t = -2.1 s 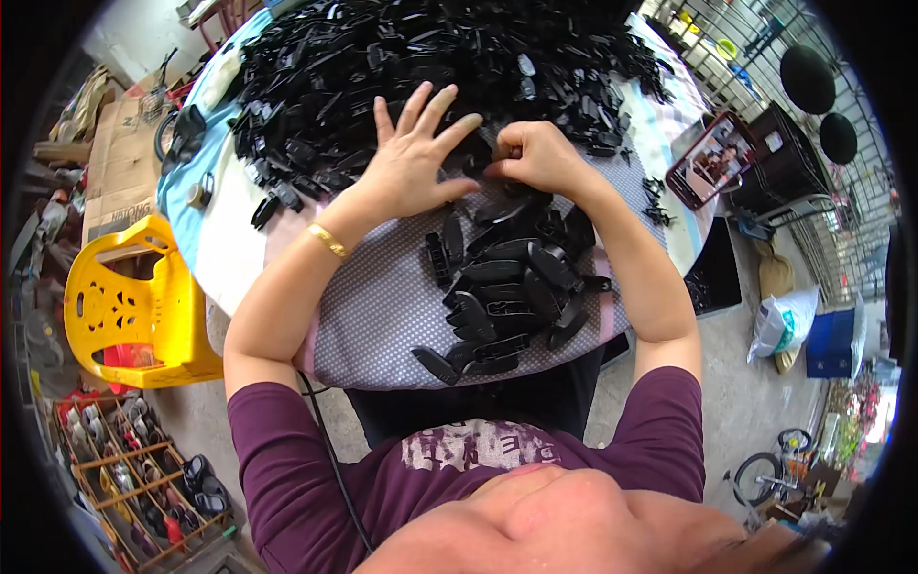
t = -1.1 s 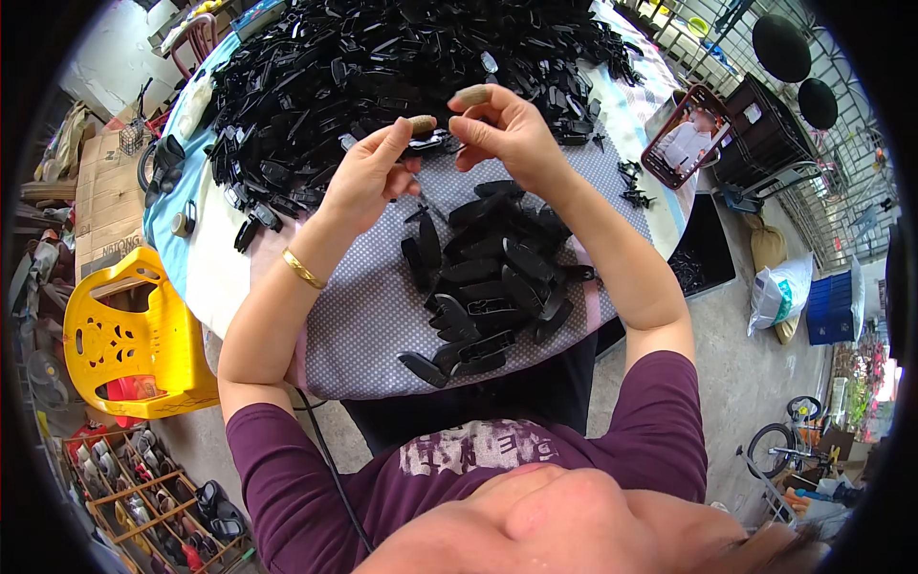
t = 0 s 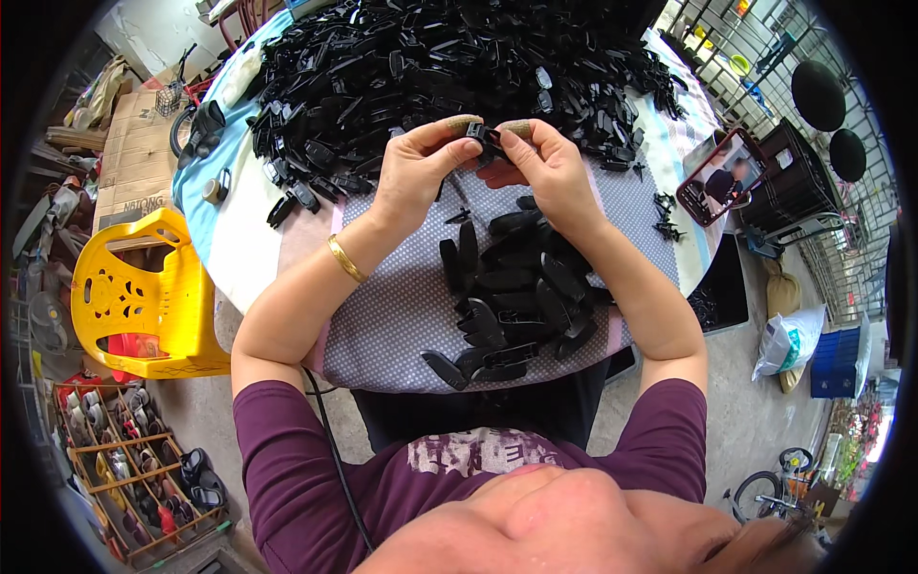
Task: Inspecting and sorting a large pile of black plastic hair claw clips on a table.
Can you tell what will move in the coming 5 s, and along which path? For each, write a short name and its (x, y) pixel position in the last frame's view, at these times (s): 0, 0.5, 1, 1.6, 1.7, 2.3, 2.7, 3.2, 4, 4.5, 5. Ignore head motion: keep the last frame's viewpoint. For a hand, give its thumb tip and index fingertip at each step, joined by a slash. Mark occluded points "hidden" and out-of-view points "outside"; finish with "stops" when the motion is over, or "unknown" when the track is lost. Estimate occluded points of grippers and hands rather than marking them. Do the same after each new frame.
black plastic hair clip: hidden hidden hidden (436, 186) (436, 186) (477, 149) (487, 138) (487, 136) (487, 148) (489, 157) (490, 157)
left hand: (470, 144)/(475, 122) (478, 144)/(482, 123) (474, 146)/(486, 131) (443, 192)/(468, 178) (423, 182)/(450, 171) (464, 143)/(474, 137) (467, 145)/(481, 120) (469, 143)/(470, 117) (471, 142)/(481, 118) (476, 161)/(490, 135) (501, 183)/(507, 137)
right hand: (504, 135)/(491, 135) (500, 140)/(495, 131) (476, 180)/(477, 168) (567, 99)/(563, 85) (567, 100)/(566, 86) (492, 166)/(485, 140) (492, 155)/(496, 121) (493, 157)/(498, 118) (478, 175)/(488, 148) (475, 178)/(485, 164) (470, 180)/(459, 156)

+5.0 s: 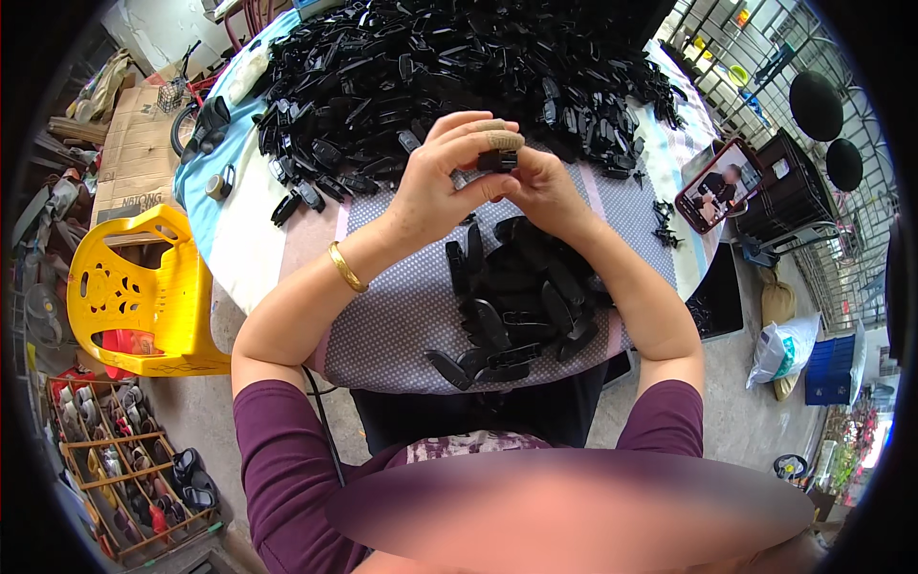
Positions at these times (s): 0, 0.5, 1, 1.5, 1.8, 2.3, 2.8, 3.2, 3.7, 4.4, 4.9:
black plastic hair clip: (496, 161) (501, 178) (494, 176) (507, 261) (514, 313) stops
black plastic hair clip: hidden hidden hidden hidden hidden (476, 148) (497, 143) (493, 141) (495, 155) hidden hidden
left hand: (507, 186)/(515, 142) (521, 182)/(520, 180) (521, 181)/(525, 183) (539, 278)/(559, 243) (472, 167)/(481, 143) (470, 127)/(486, 124) (485, 149)/(491, 127) (486, 145)/(489, 122) (482, 151)/(496, 133) (476, 170)/(479, 149) (493, 153)/(480, 130)
right hand: (477, 183)/(466, 160) (477, 235)/(468, 115) (480, 205)/(457, 131) (591, 81)/(594, 69) (554, 89)/(555, 75) (500, 156)/(492, 138) (517, 140)/(507, 128) (510, 144)/(508, 133) (484, 184)/(493, 176) (590, 103)/(591, 97) (522, 135)/(519, 107)

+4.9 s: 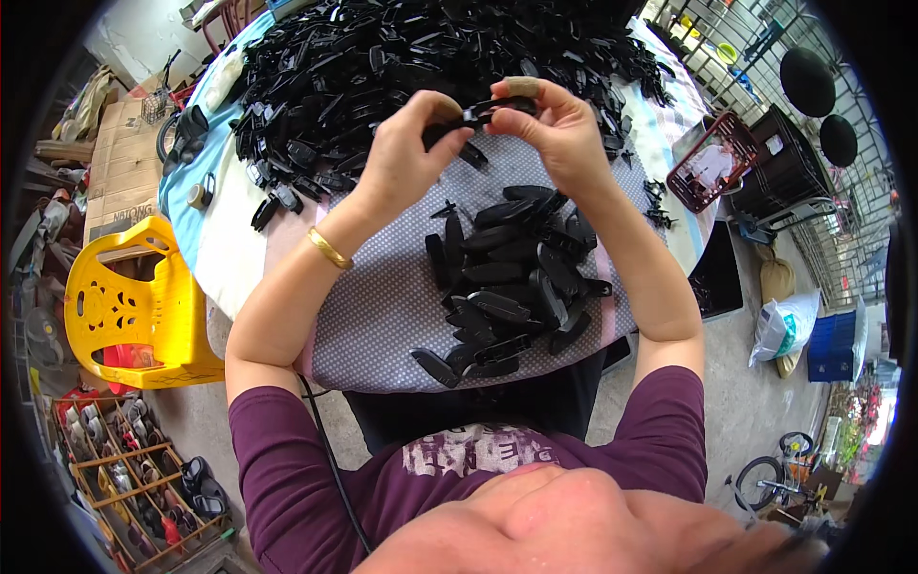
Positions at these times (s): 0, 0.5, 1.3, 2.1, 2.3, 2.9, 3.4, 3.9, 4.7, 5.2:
black plastic hair clip: (456, 126) (455, 127) (465, 143) hidden hidden hidden hidden hidden hidden hidden
left hand: (469, 140)/(454, 117) (444, 125)/(447, 99) (457, 145)/(468, 113) (479, 181)/(493, 147) (441, 158)/(447, 135) (456, 139)/(454, 117) (464, 146)/(462, 103) (451, 137)/(452, 105) (457, 148)/(474, 118) (497, 222)/(518, 160)
right hand: (497, 119)/(492, 90) (470, 138)/(469, 111) (460, 175)/(456, 161) (572, 58)/(566, 47) (562, 53)/(562, 31) (477, 158)/(468, 135) (491, 126)/(480, 121) (484, 136)/(466, 137) (466, 177)/(467, 151) (574, 61)/(574, 53)

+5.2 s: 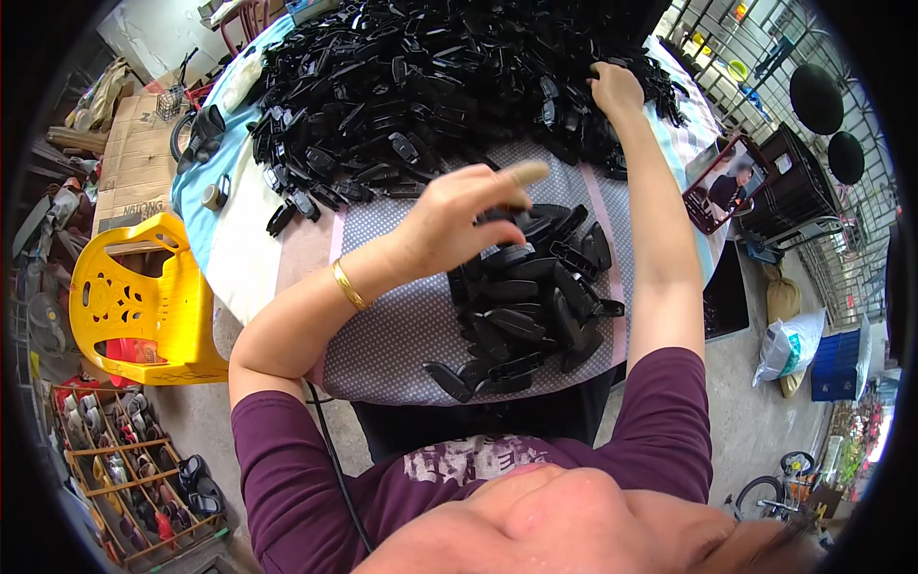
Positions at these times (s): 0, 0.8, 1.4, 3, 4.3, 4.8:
black plastic hair clip: hidden hidden hidden (472, 136) (486, 152) (492, 168)
left hand: (516, 239)/(540, 179) (489, 160)/(488, 125) (479, 153)/(480, 118) (456, 149)/(455, 131) (466, 146)/(482, 123) (470, 165)/(486, 116)
right hand: (592, 79)/(592, 71) (507, 161)/(501, 127) (505, 176)/(505, 143) (507, 128)/(494, 115) (477, 180)/(484, 165) (489, 187)/(473, 173)

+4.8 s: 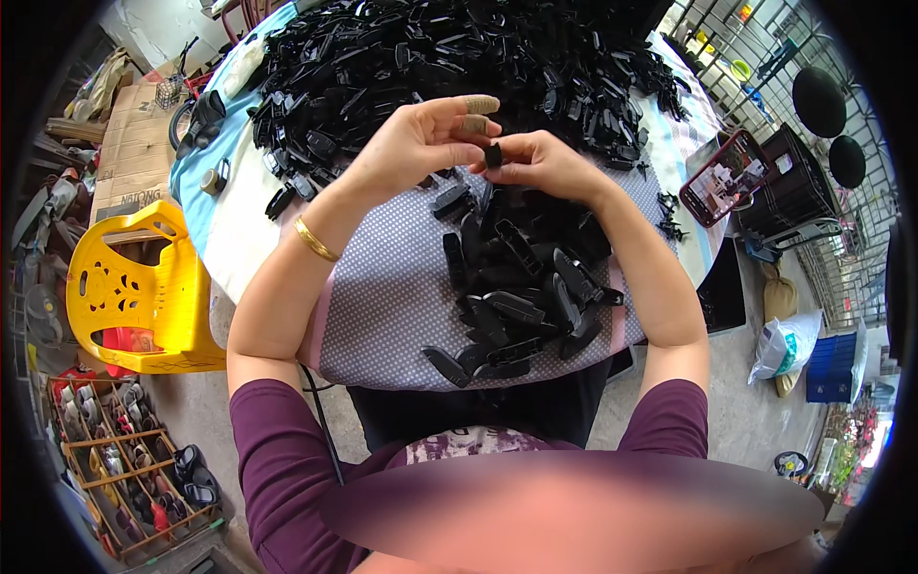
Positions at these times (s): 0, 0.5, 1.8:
black plastic hair clip: (493, 155) (512, 208) hidden
black plastic hair clip: hidden (439, 158) (490, 150)
left hand: (472, 150)/(489, 102) (412, 179)/(430, 143) (472, 153)/(479, 128)
right hand: (490, 173)/(474, 160) (516, 230)/(493, 213) (512, 143)/(506, 112)

